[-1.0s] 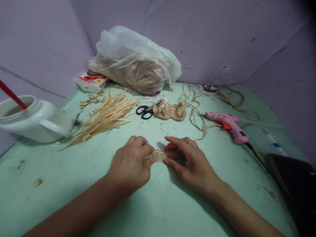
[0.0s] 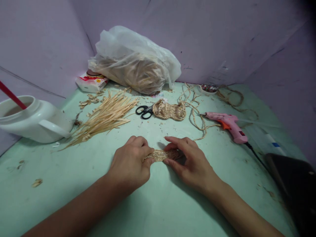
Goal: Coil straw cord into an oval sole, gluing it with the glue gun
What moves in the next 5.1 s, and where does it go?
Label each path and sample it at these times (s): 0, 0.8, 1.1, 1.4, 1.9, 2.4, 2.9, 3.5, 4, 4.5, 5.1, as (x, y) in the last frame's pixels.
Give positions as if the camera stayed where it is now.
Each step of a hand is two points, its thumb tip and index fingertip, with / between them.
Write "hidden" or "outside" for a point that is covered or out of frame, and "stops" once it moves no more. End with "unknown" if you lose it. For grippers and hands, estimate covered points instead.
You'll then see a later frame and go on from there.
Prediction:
left hand: (151, 158)/(154, 158) (150, 157)/(154, 158) (150, 157)/(153, 156) (151, 157)/(154, 155) (151, 157)/(154, 154) (153, 160)/(159, 148) (154, 159)/(160, 153) (153, 159)/(159, 152) (143, 147)/(150, 146) (149, 171)/(158, 155) (152, 167)/(163, 154)

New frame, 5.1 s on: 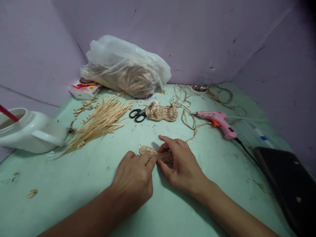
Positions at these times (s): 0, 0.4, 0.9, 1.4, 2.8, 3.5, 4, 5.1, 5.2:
pink glue gun: (218, 120) (218, 120) (218, 120) (218, 120) (218, 120) (218, 120) (217, 119) (200, 134) (204, 132)
long straw cord: (187, 118) (187, 118) (187, 118) (187, 118) (192, 120) (200, 120) (199, 107) stops
left hand: (146, 170)/(157, 156) (142, 156)/(151, 151) (146, 151)/(149, 144) (152, 156)/(157, 158) (152, 155)/(156, 146) (155, 156)/(156, 150) (154, 155)/(155, 149) (154, 157)/(152, 151) (153, 158)/(152, 153)
right hand: (162, 160)/(158, 139) (162, 160)/(158, 139) (162, 160)/(157, 139) (162, 161)/(159, 139) (190, 152)/(182, 135) (186, 155)/(176, 142) (231, 130)/(237, 127) (204, 154)/(203, 149) (206, 151)/(206, 148)

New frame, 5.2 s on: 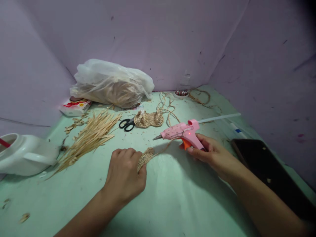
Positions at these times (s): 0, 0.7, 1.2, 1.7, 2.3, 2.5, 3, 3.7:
coiled straw oval sole: (145, 159) (144, 161) (131, 156) (133, 158) (142, 158) (143, 156) stops
pink glue gun: (184, 133) (182, 134) (189, 134) (185, 137) (178, 136) (173, 134) (160, 135) (172, 131)
left hand: (143, 163)/(142, 159) (143, 165)/(143, 165) (136, 155)/(131, 155) (136, 157)/(135, 159) (138, 158)/(138, 145) (139, 158)/(138, 142) (142, 156)/(139, 142) (137, 168)/(133, 165)
right hand: (185, 150)/(187, 147) (184, 150)/(186, 147) (182, 149)/(180, 147) (178, 151)/(179, 151) (171, 155)/(174, 149) (164, 153)/(166, 145) (153, 154)/(159, 148) (158, 152)/(168, 149)

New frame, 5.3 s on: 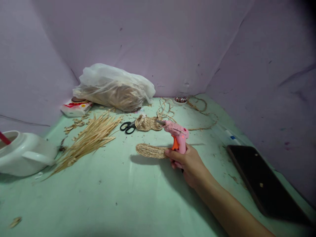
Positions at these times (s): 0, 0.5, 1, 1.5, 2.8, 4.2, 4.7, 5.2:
coiled straw oval sole: (152, 151) (153, 150) (148, 154) (148, 156) (137, 158) stops
pink glue gun: (178, 134) (180, 132) (177, 135) (176, 137) (188, 142) (183, 162) (184, 161) (187, 158)
right hand: (164, 151)/(172, 150) (165, 150)/(175, 149) (161, 156)/(170, 155) (160, 157)/(170, 155) (185, 159)/(181, 152) (181, 173)/(175, 167) (182, 173)/(177, 167) (183, 170)/(180, 164)

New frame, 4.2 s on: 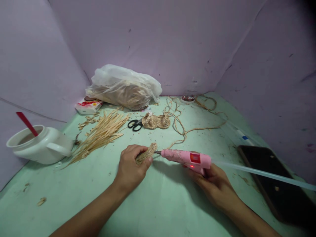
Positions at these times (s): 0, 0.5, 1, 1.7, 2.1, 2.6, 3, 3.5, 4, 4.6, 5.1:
coiled straw oval sole: (146, 154) (146, 154) (146, 154) (147, 154) (148, 153) (150, 154) (151, 154) (153, 157) (153, 157) (151, 148) (151, 148)
pink glue gun: (190, 159) (190, 159) (194, 156) (194, 155) (194, 154) (194, 155) (193, 155) (193, 156) (194, 155) (203, 145) (209, 116)
left hand: (150, 157)/(148, 152) (150, 157)/(148, 151) (149, 157)/(148, 152) (148, 157)/(148, 150) (145, 157)/(149, 149) (142, 156)/(150, 148) (142, 154)/(151, 147) (143, 155)/(154, 150) (141, 156)/(154, 150) (137, 150)/(147, 144) (139, 150)/(147, 145)
right hand: (188, 170)/(181, 164) (189, 170)/(184, 164) (190, 167)/(187, 162) (192, 166)/(189, 164) (192, 165)/(189, 166) (194, 166)/(193, 170) (193, 166)/(195, 173) (193, 168)/(198, 175) (192, 166)/(197, 173) (198, 157)/(197, 156) (204, 116)/(203, 118)

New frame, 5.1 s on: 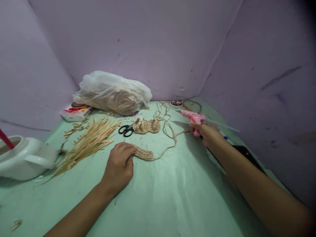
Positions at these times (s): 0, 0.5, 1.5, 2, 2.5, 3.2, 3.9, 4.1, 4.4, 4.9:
coiled straw oval sole: (142, 153) (141, 153) (147, 155) (148, 155) (147, 156) (144, 156) (146, 159) stops
pink glue gun: (195, 119) (189, 123) stops
left hand: (129, 156)/(137, 151) (131, 154)/(138, 150) (142, 155)/(149, 154) (142, 155)/(149, 154) (142, 155)/(150, 154) (138, 159)/(146, 151) (139, 157)/(150, 158) (140, 160)/(150, 163) (142, 161)/(150, 165) (145, 165)/(150, 166)
right hand: (190, 119)/(190, 121) (183, 129)/(183, 122) (158, 158)/(158, 161) (158, 154)/(158, 157) (155, 153)/(154, 153) (153, 160)/(151, 150) (160, 152)/(158, 154) (157, 158)/(153, 159) (154, 164)/(152, 162) (151, 160)/(152, 161)

